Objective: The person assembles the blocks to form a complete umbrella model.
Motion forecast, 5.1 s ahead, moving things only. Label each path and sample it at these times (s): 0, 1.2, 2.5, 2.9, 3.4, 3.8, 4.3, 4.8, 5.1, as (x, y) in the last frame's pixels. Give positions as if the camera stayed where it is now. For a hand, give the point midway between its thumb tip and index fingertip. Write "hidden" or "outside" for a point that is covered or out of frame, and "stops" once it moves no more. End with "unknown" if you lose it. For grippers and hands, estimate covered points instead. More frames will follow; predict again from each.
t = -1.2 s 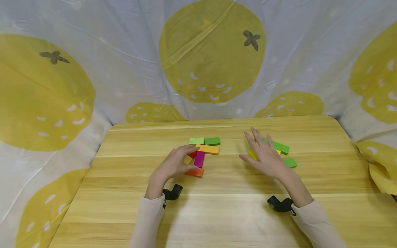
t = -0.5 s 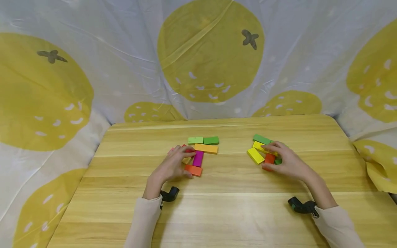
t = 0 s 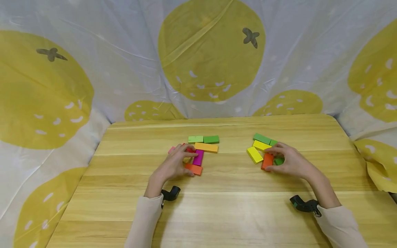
magenta block: (198, 158) (199, 158) (198, 159) (199, 160) (202, 161) (203, 161) (217, 162) (222, 160) (225, 157)
red-orange block: (267, 162) (266, 162) (261, 164) (261, 165) (258, 163) (249, 167) (239, 173) (234, 175) (231, 174)
left hand: (193, 166) (194, 162) (194, 160) (195, 162) (198, 162) (199, 163) (214, 164) (219, 160) (221, 157)
right hand: (261, 161) (260, 163) (256, 166) (256, 166) (254, 165) (244, 169) (234, 176) (229, 177) (228, 177)

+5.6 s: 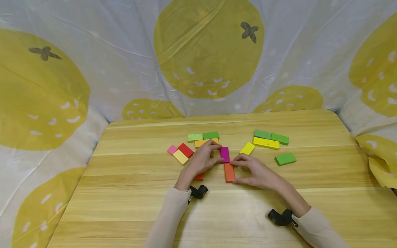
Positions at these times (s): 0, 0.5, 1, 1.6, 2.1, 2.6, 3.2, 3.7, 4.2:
long yellow block: (267, 143) (267, 143) (267, 143) (267, 143) (267, 143) (267, 144) (269, 146) (257, 152) (250, 159)
left hand: (219, 154) (221, 152) (221, 152) (221, 155) (224, 165) (225, 166) (225, 169) stops
right hand: (228, 173) (226, 171) (225, 171) (237, 160) (254, 148) (262, 145) (263, 146) (251, 152) (241, 160)

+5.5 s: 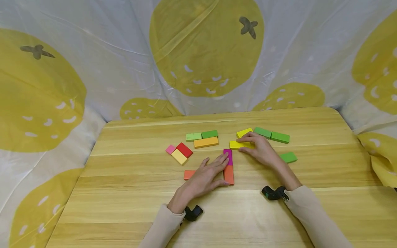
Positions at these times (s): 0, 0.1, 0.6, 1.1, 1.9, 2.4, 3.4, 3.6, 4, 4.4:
long light orange block: (206, 143) (206, 143) (206, 143) (206, 143) (207, 142) (207, 142) (216, 146) stops
right hand: (235, 145) (234, 145) (233, 146) (233, 146) (224, 167) unknown

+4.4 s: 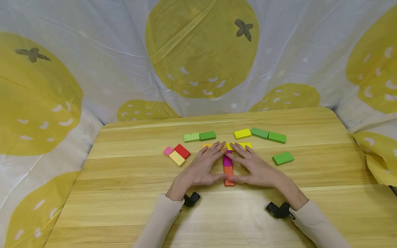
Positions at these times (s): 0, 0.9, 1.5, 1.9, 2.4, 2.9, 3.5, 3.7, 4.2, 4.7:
short yellow block: (243, 134) (242, 134) (245, 139) (250, 169) (251, 175) (249, 179) (243, 194) (241, 196) (238, 196) (233, 196)
left hand: (223, 162) (230, 170) unknown
right hand: (224, 166) (238, 133) (240, 140) (243, 169) (246, 176) (244, 180) (235, 198) (234, 200) (234, 197) (229, 192)

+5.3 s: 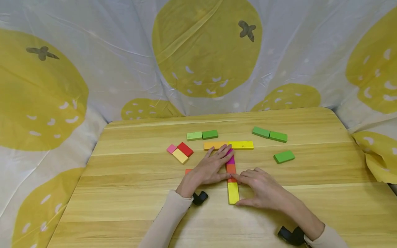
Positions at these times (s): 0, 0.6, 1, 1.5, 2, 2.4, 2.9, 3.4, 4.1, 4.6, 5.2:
bright green block: (279, 136) (279, 136) (278, 137) (278, 137) (281, 142) (281, 140) (280, 141) (278, 141) (268, 142) (261, 143) (259, 144)
right hand: (229, 190) (249, 155) (259, 135) (270, 135) (275, 142) (275, 140) (274, 141) (273, 141) (262, 142) (255, 143) (255, 144)

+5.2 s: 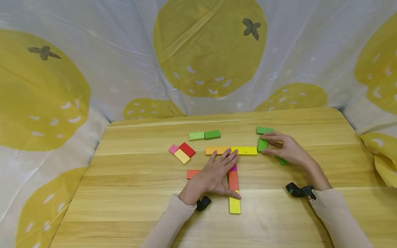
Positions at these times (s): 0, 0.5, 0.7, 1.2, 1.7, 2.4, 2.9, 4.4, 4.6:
right hand: (258, 145) (258, 145) (258, 145) (258, 145) (258, 144) (262, 139) (265, 132) (265, 132) (260, 129)

